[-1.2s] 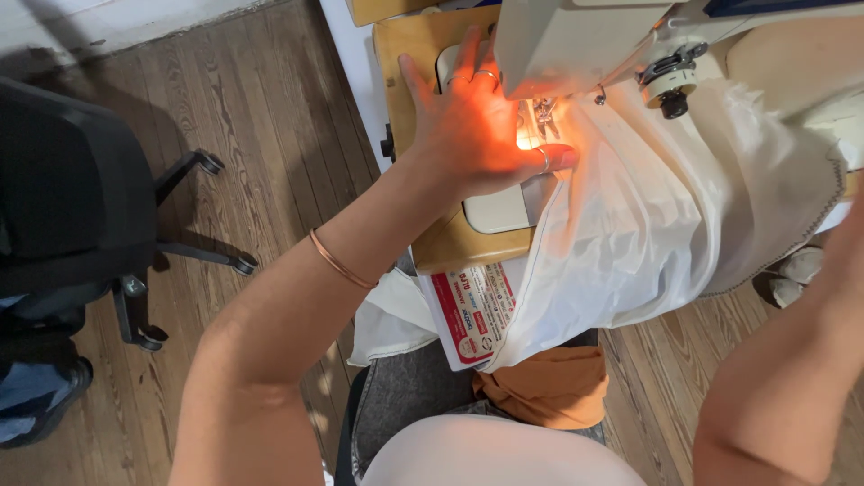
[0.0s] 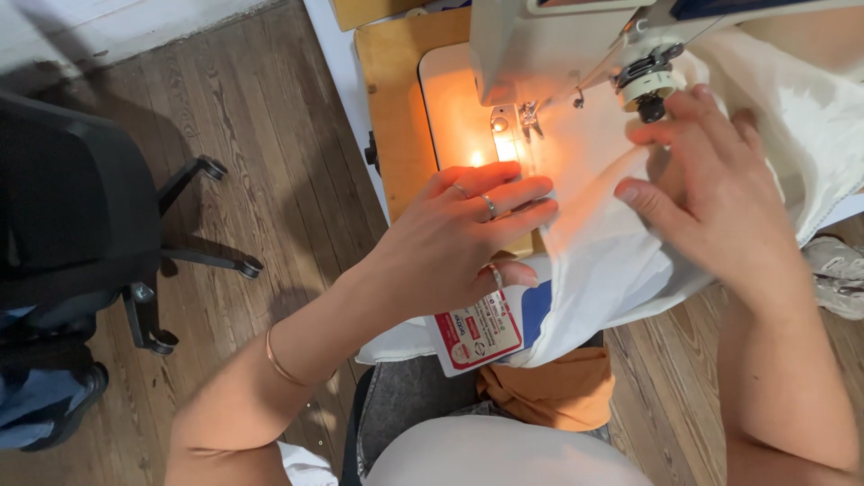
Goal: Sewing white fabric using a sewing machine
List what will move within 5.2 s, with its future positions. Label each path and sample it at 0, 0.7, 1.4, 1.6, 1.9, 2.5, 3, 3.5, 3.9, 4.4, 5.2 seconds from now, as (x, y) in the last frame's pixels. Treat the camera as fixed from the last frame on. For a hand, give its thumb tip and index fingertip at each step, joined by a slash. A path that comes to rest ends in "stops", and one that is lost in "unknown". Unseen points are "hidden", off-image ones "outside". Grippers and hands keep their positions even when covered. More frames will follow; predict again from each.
white sheer fabric: (635, 236) (629, 228) (629, 223) (628, 221) (628, 218) (625, 209) (630, 207) (628, 200) (624, 196) stops
left hand: (533, 274)/(547, 214) (537, 271)/(538, 222) (541, 274)/(544, 210) (539, 270)/(538, 207) (539, 273)/(544, 207) (539, 274)/(538, 205) (539, 275)/(545, 216) (539, 267)/(547, 206) (539, 269)/(542, 208) (538, 266)/(544, 204) (536, 255)/(536, 193)
right hand: (627, 189)/(638, 136) (612, 150)/(672, 137) (622, 134)/(677, 158) (621, 132)/(676, 150) (625, 116)/(640, 121) (614, 96)/(633, 116) (612, 88)/(635, 57) (703, 76)/(722, 53) (667, 140)/(683, 124) (651, 159)/(666, 148) (588, 14)/(604, 11)

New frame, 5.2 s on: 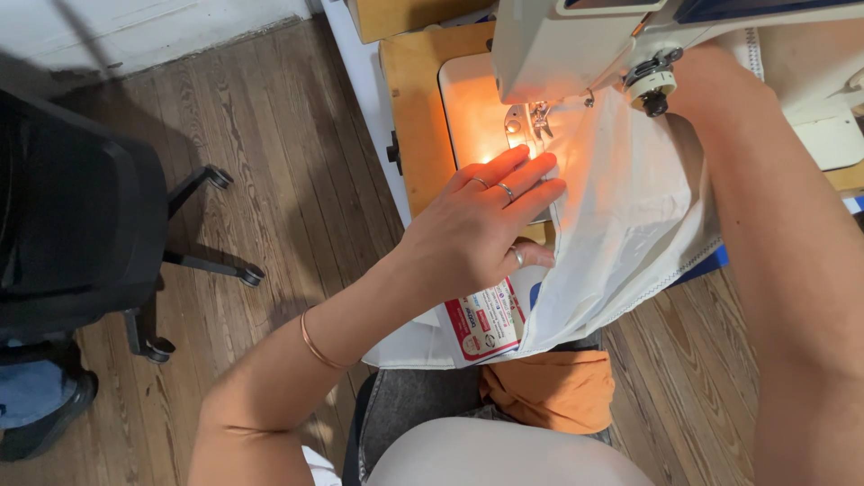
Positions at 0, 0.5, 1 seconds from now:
white sheer fabric: (628, 205) (630, 208) (649, 204)
left hand: (550, 258)/(551, 199) (542, 259)/(552, 212) (524, 258)/(555, 232)
right hand: (594, 40)/(608, 38) (696, 121)/(695, 88) (793, 249)/(802, 253)

